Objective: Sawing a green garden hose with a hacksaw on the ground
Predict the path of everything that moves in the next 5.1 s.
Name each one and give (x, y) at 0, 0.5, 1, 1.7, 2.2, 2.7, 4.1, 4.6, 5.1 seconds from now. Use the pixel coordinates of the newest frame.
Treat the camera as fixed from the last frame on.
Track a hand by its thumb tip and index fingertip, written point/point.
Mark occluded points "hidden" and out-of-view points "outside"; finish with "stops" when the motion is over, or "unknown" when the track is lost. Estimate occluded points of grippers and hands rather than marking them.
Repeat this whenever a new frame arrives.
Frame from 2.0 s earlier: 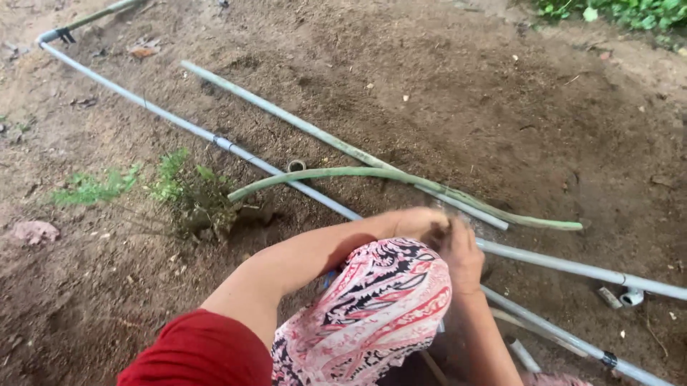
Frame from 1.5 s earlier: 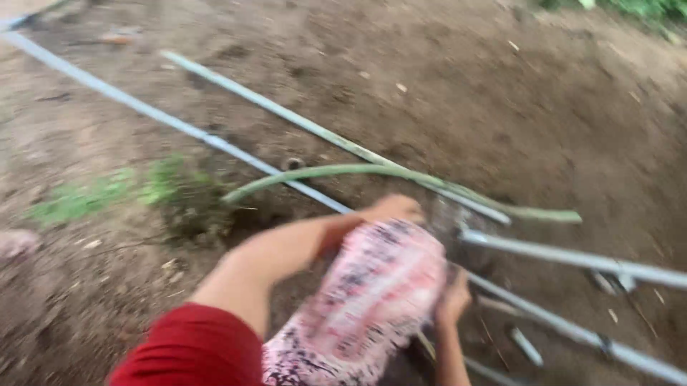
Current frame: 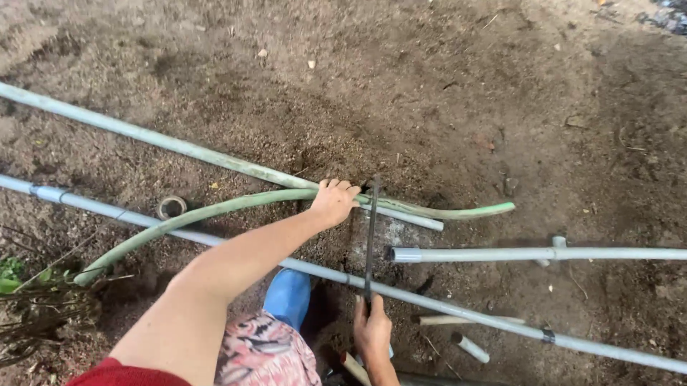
hacksaw: (370, 247) (383, 248) (376, 244) (373, 245) (374, 247) (370, 243) (371, 234) stops
right hand: (359, 301)/(365, 300) (379, 300)/(378, 301) (372, 304)/(378, 296) (368, 305)/(377, 289) (368, 307)/(380, 287) (363, 304)/(377, 277) (365, 291)/(376, 274) stops

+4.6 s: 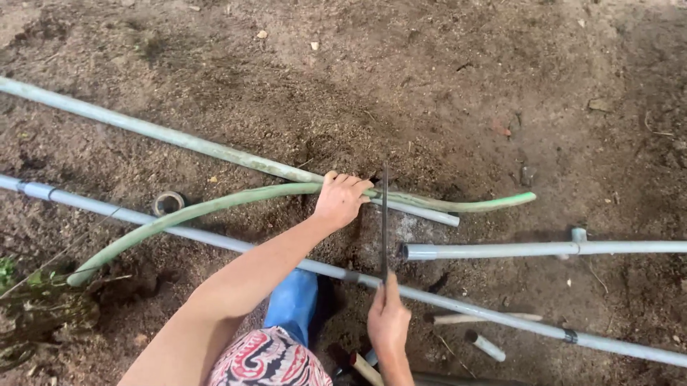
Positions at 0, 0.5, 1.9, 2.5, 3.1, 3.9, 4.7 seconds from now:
hacksaw: (384, 227) (383, 228) (381, 228) (382, 227) (381, 207) (379, 232) (381, 200)
right hand: (380, 290)/(391, 268) (380, 291)/(389, 271) (375, 295)/(387, 275) (378, 289)/(388, 271) (375, 263)/(387, 247) (375, 297)/(383, 277) (376, 254)/(384, 240)

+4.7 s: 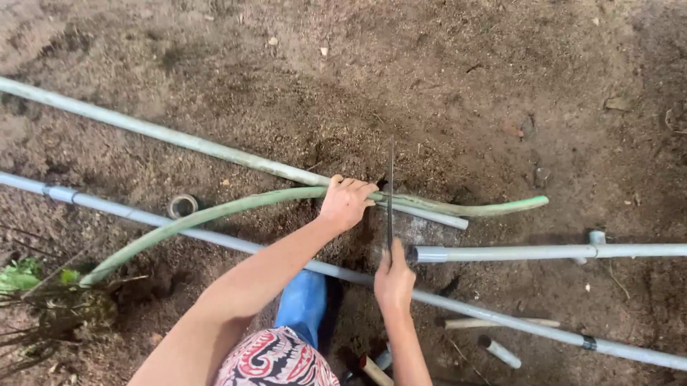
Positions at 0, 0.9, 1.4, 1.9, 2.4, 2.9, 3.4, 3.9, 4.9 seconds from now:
hacksaw: (390, 199) (389, 233) (389, 234) (389, 231) (388, 233) (389, 230) (386, 228) (386, 227) (387, 218)
right hand: (386, 254)/(393, 240) (385, 296)/(395, 279) (384, 300)/(393, 282) (382, 297)/(395, 280) (384, 298)/(394, 281) (385, 293)/(396, 277) (380, 291)/(391, 274) (381, 293)/(391, 273) (381, 279)/(391, 266)

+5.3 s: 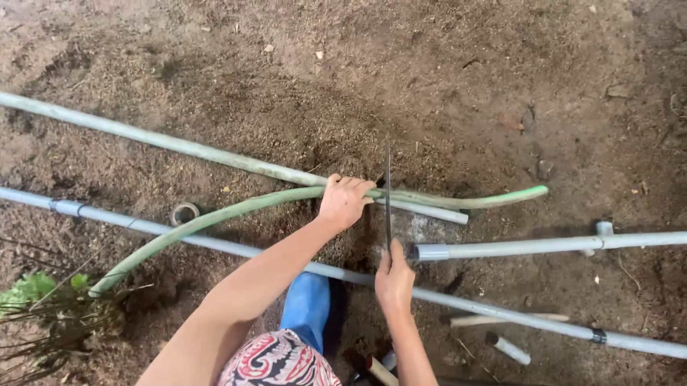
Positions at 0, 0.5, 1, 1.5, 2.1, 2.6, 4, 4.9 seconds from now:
hacksaw: (388, 197) (388, 198) (388, 198) (388, 200) (387, 213) (388, 214) (387, 205) (388, 227)
right hand: (383, 255)/(390, 241) (383, 255)/(394, 239) (383, 254)/(394, 239) (383, 257)/(394, 242) (382, 268)/(392, 254) (380, 271)/(390, 257) (383, 257)/(386, 257) (384, 280)/(384, 277)

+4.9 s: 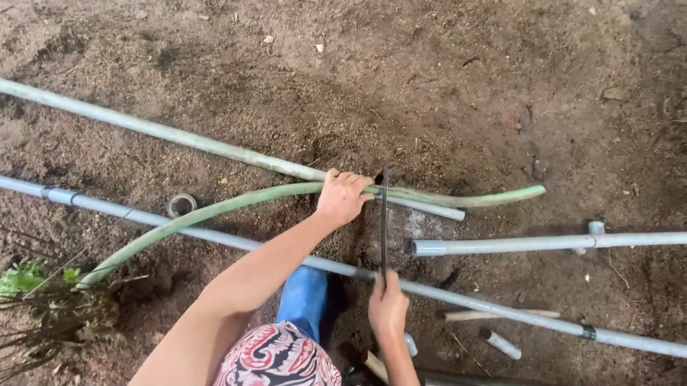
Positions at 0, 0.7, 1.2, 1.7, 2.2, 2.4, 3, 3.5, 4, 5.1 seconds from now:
hacksaw: (384, 225) (384, 202) (384, 203) (384, 197) (384, 202) (382, 227) (383, 233) (383, 235) (382, 232) (383, 225)
right hand: (380, 278)/(380, 274) (379, 254)/(382, 256) (378, 254)/(382, 263) (381, 248)/(387, 241) (382, 253)/(382, 254) (375, 286)/(379, 280) (378, 290)/(379, 285) (378, 291)/(378, 289) (374, 291)/(379, 282) (378, 279)/(382, 272)

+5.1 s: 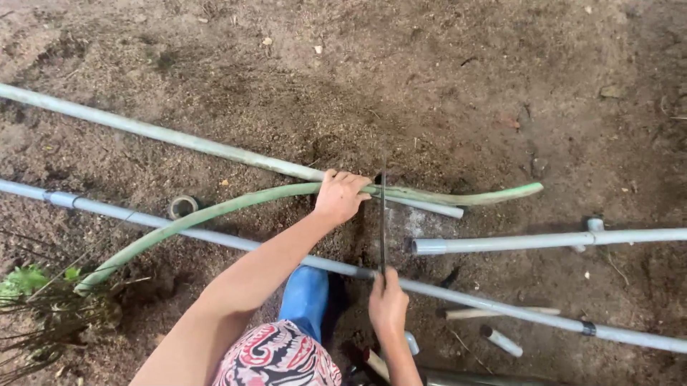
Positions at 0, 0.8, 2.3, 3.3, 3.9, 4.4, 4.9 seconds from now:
green garden hose: (305, 189) (305, 187) (306, 153) (291, 194) (306, 212) (307, 217) (306, 221)
hacksaw: (382, 223) (382, 208) (457, 208) (404, 225) (431, 226) (429, 247) (432, 243)
left hand: (369, 195)/(369, 181) (367, 194)/(368, 181) (436, 198)/(432, 161) (407, 197)/(382, 190) (407, 230)/(405, 218) (420, 235)/(403, 227) (420, 249)/(403, 241)
right hand: (378, 277)/(382, 271) (375, 262)/(378, 264) (433, 300)/(430, 283) (388, 299)/(385, 299) (405, 295)/(403, 296) (407, 306)/(402, 309) (400, 301)/(398, 300)

